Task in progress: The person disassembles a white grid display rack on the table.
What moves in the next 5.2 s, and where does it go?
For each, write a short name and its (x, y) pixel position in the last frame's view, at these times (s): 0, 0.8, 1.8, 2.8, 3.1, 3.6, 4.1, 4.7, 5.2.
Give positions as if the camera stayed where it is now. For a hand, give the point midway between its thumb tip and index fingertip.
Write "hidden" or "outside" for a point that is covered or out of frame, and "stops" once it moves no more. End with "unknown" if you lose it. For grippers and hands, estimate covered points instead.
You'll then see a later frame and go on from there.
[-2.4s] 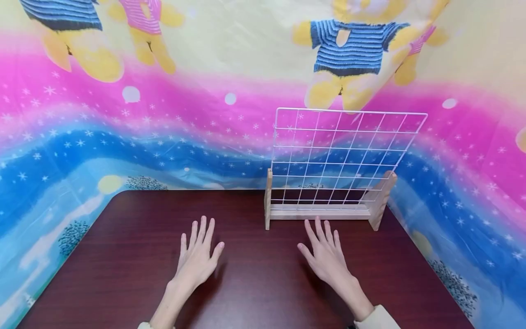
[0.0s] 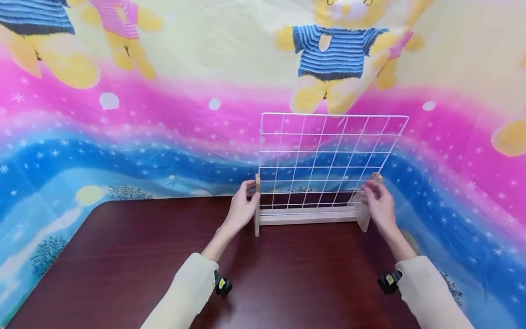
white wire grid panel: (318, 168) (318, 168) (319, 168) (318, 166) (319, 165) (319, 163) (318, 160) (319, 158) (318, 154)
left hand: (259, 187) (263, 166) (264, 161) (264, 160) (265, 157) (265, 156) (264, 154) (264, 151) (263, 147)
right hand: (369, 185) (391, 159) (386, 159) (387, 157) (389, 157) (390, 155) (391, 151) (392, 148) (391, 145)

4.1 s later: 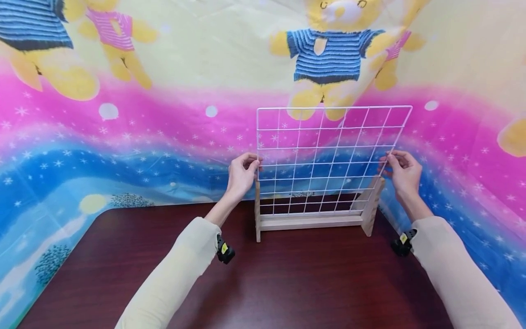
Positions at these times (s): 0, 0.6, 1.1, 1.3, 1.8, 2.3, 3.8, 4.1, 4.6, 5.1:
white wire grid panel: (318, 164) (318, 162) (318, 158) (317, 156) (319, 153) (320, 150) (323, 139) (322, 138) (324, 135) (326, 128)
left hand: (263, 160) (263, 157) (261, 152) (262, 150) (263, 148) (262, 145) (263, 133) (262, 132) (262, 128) (262, 122)
right hand: (392, 153) (393, 150) (392, 147) (393, 145) (396, 142) (397, 138) (403, 128) (402, 126) (405, 122) (409, 116)

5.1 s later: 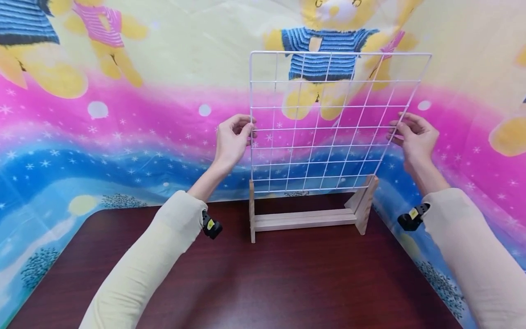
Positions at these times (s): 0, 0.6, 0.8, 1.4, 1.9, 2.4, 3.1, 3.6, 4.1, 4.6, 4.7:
white wire grid panel: (321, 128) (324, 122) (326, 120) (330, 113) (328, 117) (323, 126) (308, 145) (289, 161) (270, 176) (256, 196) (254, 200)
left hand: (256, 121) (256, 117) (256, 114) (258, 106) (257, 110) (253, 119) (236, 135) (219, 150) (200, 166) (184, 180) (182, 184)
right hand: (402, 116) (408, 109) (411, 108) (417, 101) (414, 104) (410, 113) (387, 134) (365, 151) (343, 163) (326, 176) (324, 178)

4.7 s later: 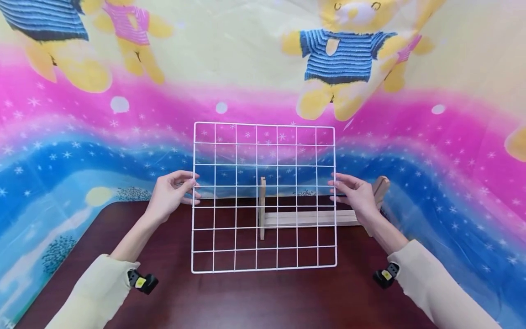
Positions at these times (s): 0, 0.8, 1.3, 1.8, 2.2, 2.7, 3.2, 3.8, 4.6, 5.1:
white wire grid panel: (267, 196) (253, 209) (239, 217) (224, 222) (213, 224) (200, 229) (193, 231) (182, 235) (185, 241) (191, 246)
left hand: (199, 178) (184, 192) (169, 198) (157, 203) (148, 205) (132, 212) (125, 214) (113, 217) (121, 225) (126, 234)
right hand: (336, 177) (322, 192) (308, 201) (294, 205) (285, 207) (272, 213) (266, 216) (256, 219) (254, 228) (256, 235)

